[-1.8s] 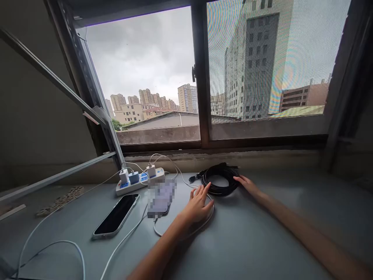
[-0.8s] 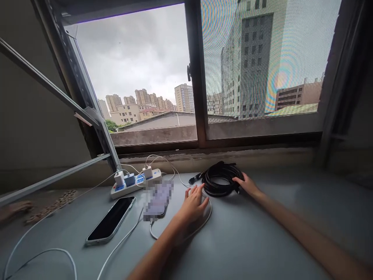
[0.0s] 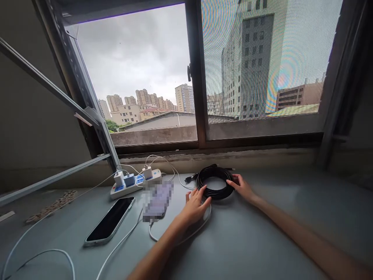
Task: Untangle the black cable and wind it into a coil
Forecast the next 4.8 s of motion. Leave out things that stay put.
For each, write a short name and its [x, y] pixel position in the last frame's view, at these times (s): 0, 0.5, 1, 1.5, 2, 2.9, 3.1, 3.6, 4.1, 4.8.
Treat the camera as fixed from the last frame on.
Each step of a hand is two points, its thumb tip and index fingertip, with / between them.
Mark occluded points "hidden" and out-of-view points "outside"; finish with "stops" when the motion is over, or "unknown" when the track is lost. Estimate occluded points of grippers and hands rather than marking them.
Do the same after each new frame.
thick coiled black cable bundle: [214, 182] [215, 182] [219, 181] [247, 175] [263, 174] stops
left hand: [210, 198]/[206, 186] [201, 188]/[200, 180] [197, 187]/[199, 181] [195, 185]/[196, 181] [195, 186]/[197, 182] [197, 187]/[199, 183] [196, 187]/[199, 183] [198, 190]/[202, 186] [200, 192]/[205, 188] [199, 192]/[206, 189]
right hand: [228, 179]/[230, 177] [219, 202]/[216, 192] [219, 194]/[226, 193] [243, 188]/[253, 188] [258, 188]/[267, 184] [251, 177]/[253, 178] [254, 174]/[254, 175] [245, 179]/[247, 180] [249, 172]/[249, 177] [256, 160]/[253, 168]

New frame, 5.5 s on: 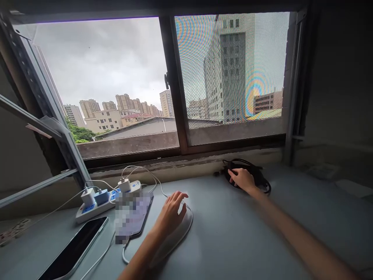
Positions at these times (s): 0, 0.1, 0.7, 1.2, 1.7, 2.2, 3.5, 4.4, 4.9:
black HDMI cable: [249, 172] [249, 173] [257, 159] [285, 152] [248, 150] [195, 161] [213, 168] [215, 166] [201, 153]
left hand: [182, 204]/[189, 200] [182, 204]/[188, 200] [182, 204]/[188, 199] [181, 205]/[187, 201] [179, 212]/[188, 204] [171, 208]/[179, 202] [211, 170]/[199, 178] [164, 160]/[164, 168] [133, 146]/[135, 153]
right hand: [229, 170]/[231, 181] [229, 171]/[230, 182] [248, 156]/[249, 152] [273, 146]/[282, 138] [234, 137]/[239, 128] [186, 144]/[190, 136] [221, 125]/[223, 120] [267, 123]/[266, 119] [261, 122]/[254, 115]

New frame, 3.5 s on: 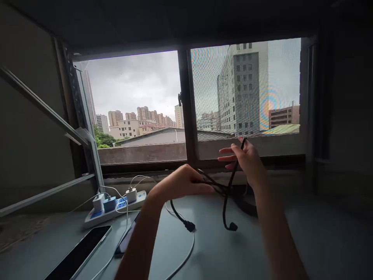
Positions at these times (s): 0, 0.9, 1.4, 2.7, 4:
black HDMI cable: [219, 189] [222, 187] [207, 171] [199, 185] [193, 181]
left hand: [216, 191]/[203, 199] [171, 175]/[171, 182] [145, 158]/[147, 164] [150, 147]/[152, 152] [152, 150]/[152, 154]
right hand: [230, 144]/[232, 138] [281, 145]/[280, 140] [273, 144]/[265, 136] [238, 139]/[229, 141] [226, 149]/[224, 151]

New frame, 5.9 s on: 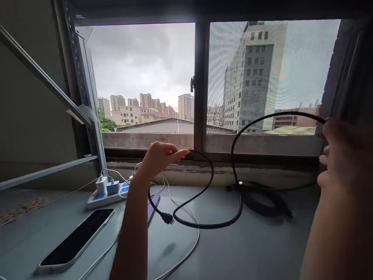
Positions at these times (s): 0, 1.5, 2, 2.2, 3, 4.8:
black HDMI cable: [233, 183] [219, 172] [222, 166] [224, 153] [218, 162] [236, 138]
left hand: [189, 151]/[181, 160] [208, 145]/[207, 144] [207, 142]/[196, 143] [205, 141]/[201, 149] [202, 141]/[192, 156] unknown
right hand: [323, 126]/[316, 130] [223, 158]/[217, 143] [232, 141]/[230, 129] [241, 131]/[242, 123] [225, 141]/[221, 135] [260, 122]/[263, 125]

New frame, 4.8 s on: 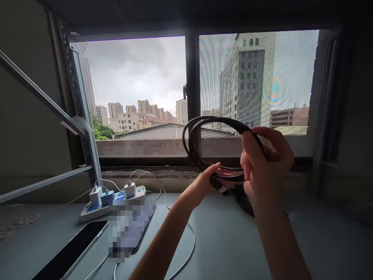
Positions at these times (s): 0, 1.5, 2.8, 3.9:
black HDMI cable: [220, 148] [214, 168] [211, 174] [202, 182]
right hand: [240, 133]/[245, 134] [222, 148]/[220, 140] [214, 150]/[208, 146] [196, 163]/[195, 155]

